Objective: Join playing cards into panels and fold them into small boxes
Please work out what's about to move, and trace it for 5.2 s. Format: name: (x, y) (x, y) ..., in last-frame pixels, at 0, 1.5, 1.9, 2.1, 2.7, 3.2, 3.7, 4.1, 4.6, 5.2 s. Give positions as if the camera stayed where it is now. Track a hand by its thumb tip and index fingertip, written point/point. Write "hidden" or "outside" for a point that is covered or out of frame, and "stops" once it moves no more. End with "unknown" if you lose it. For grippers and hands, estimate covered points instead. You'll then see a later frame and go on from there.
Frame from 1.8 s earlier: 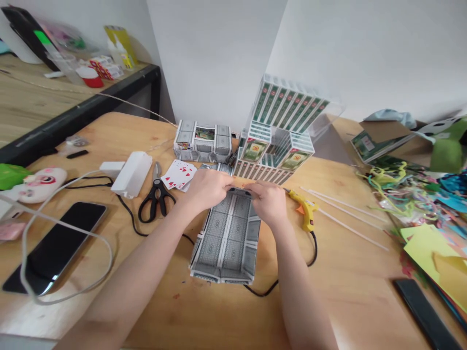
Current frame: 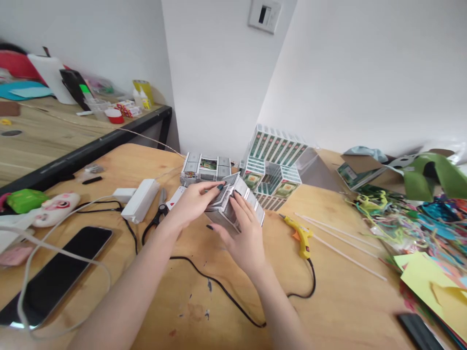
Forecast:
open box made of grey playing cards: (236, 204) (241, 219) (241, 219) (243, 220) (250, 216) (263, 215) (265, 214) (267, 215) stops
folded grey-backed hearts playing card: (217, 197) (202, 217) (201, 219) (204, 219) (205, 216) (216, 215) (221, 213) (221, 216) (222, 220) (222, 220)
left hand: (221, 190)/(226, 185) (221, 201)/(221, 197) (222, 204)/(227, 199) (225, 206)/(229, 198) (224, 203)/(228, 189) (228, 197)/(233, 179) (231, 196)/(235, 181) (231, 196)/(234, 179) (230, 195)/(231, 179) (232, 193)/(235, 184)
right hand: (215, 223)/(229, 197) (219, 241)/(224, 204) (215, 244)/(227, 205) (237, 223)/(256, 190) (270, 210)/(269, 204) (285, 200)/(284, 200) (287, 200)/(287, 200) (288, 200)/(289, 200) stops

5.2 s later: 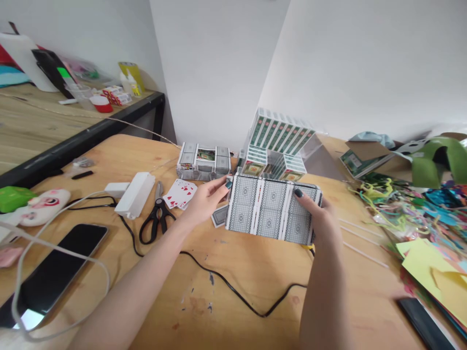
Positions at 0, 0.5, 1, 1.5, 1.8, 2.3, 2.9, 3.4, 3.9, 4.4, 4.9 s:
left hand: (232, 186)/(235, 176) (231, 187)/(237, 183) (232, 191)/(234, 196) (229, 192)/(229, 200) (226, 193)/(225, 203) (234, 191)/(236, 196) (237, 194)/(239, 190) (236, 189)/(238, 188) (229, 193)/(236, 190) (231, 193)/(229, 177) (227, 191)/(228, 186)
right hand: (295, 192)/(295, 192) (292, 192)/(294, 193) (291, 192)/(293, 195) (289, 193)/(294, 195) (285, 193)/(291, 194) (287, 191)/(294, 192) (290, 192)/(297, 194) (289, 191)/(295, 193) (286, 191)/(293, 193) (287, 192)/(294, 193) (280, 196)/(288, 192)

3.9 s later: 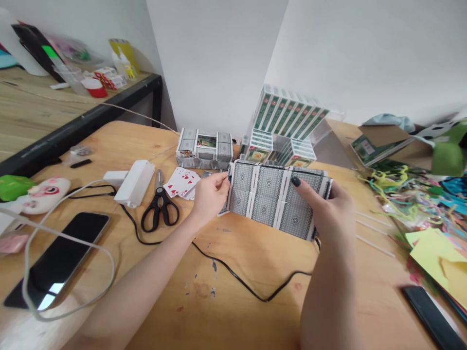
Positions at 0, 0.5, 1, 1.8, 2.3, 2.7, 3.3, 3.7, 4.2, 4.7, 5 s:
open box made of grey playing cards: (277, 199) (279, 201) (274, 203) (281, 200) (279, 198) (280, 198) (279, 208) (272, 211) (269, 211) (267, 211) (272, 211)
left hand: (231, 181)/(238, 178) (233, 181)/(231, 164) (229, 179)/(230, 174) (231, 180)/(235, 167) (232, 179)/(231, 167) (230, 179)/(232, 167) (232, 196)/(241, 186) (233, 195)/(227, 196) (235, 176)/(244, 186) (236, 187)/(246, 185) (249, 221)/(253, 186)
right hand: (294, 179)/(301, 181) (294, 180)/(301, 181) (287, 184)/(296, 180) (296, 180)/(305, 178) (297, 179)/(304, 177) (307, 178)/(308, 181) (311, 186)/(304, 184) (308, 186)/(298, 186) (303, 186)/(296, 187) (305, 186)/(298, 183) (316, 186)/(308, 178)

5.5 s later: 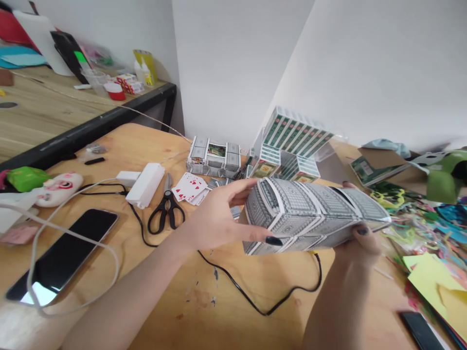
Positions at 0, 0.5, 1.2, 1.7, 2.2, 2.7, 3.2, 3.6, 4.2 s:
open box made of grey playing cards: (310, 216) (322, 218) (313, 213) (308, 213) (287, 204) (242, 195) (244, 204) (241, 204) (234, 199)
folded grey-backed hearts playing card: (236, 211) (236, 211) (236, 211) (241, 201) hidden hidden hidden hidden (288, 224)
left hand: (273, 241)/(270, 184) (273, 247)/(273, 188) (239, 204)/(239, 198) (233, 211)/(232, 209) (254, 204)/(247, 207) (260, 219)/(254, 218) (245, 224)/(258, 181) (248, 236)/(272, 192) (265, 238)/(262, 223)
right hand: (353, 222)/(358, 191) (367, 229)/(363, 192) (358, 212)/(360, 195) (352, 207)/(351, 199) (328, 194)/(313, 197) (272, 212)/(269, 207) (281, 198)/(279, 200) (281, 200)/(274, 199) (272, 211)/(271, 208)

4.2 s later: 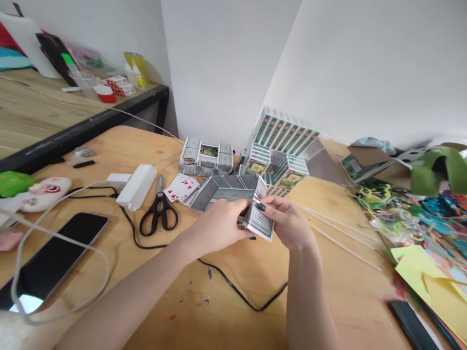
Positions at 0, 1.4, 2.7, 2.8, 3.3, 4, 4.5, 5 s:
open box made of grey playing cards: (225, 197) (219, 202) (219, 193) (236, 192) (255, 193) (263, 212) (266, 213) (273, 218)
folded grey-backed hearts playing card: (259, 214) (267, 221) (255, 205) (249, 197) hidden (241, 170) (238, 198) (245, 200)
left hand: (255, 235)/(252, 220) (251, 235)/(257, 222) (247, 219)/(254, 190) (248, 212)/(249, 179) (245, 207)/(249, 170) (205, 179)/(238, 187) (233, 219)/(244, 187) (241, 213)/(251, 195)
right hand: (260, 207)/(260, 205) (265, 209)/(269, 208) (263, 198)/(265, 205) (264, 196)/(261, 201) (266, 195)/(254, 187) (284, 198)/(274, 195) (279, 208)/(282, 193) (284, 207)/(286, 195)

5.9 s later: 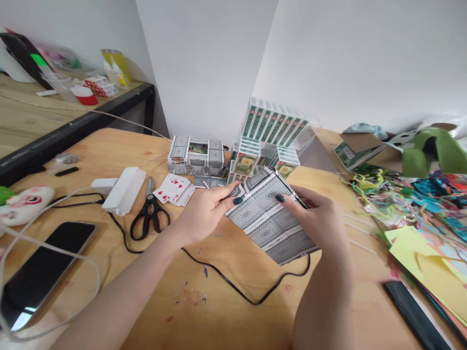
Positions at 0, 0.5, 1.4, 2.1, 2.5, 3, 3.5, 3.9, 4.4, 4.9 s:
open box made of grey playing cards: (271, 216) (272, 221) (274, 225) (274, 225) (261, 229) (234, 255) (241, 242) (236, 248) (237, 252) (236, 253)
folded grey-backed hearts playing card: (239, 191) (239, 198) (238, 199) (238, 199) (227, 195) (212, 208) (225, 194) (227, 203) (224, 207) (225, 207)
left hand: (240, 199)/(245, 183) (243, 206)/(250, 192) (235, 204)/(241, 189) (235, 206)/(242, 191) (225, 203)/(233, 191) (209, 213)/(219, 213) (224, 200)/(220, 206) (226, 206)/(220, 212) (228, 215)/(232, 206) (226, 213)/(227, 206)
right hand: (280, 196)/(283, 191) (277, 197)/(281, 194) (280, 199)/(282, 197) (279, 200)/(282, 198) (266, 197)/(268, 204) (239, 216)/(247, 232) (226, 207)/(224, 193) (225, 208)/(227, 201) (235, 204)/(225, 204) (236, 203)/(228, 208)

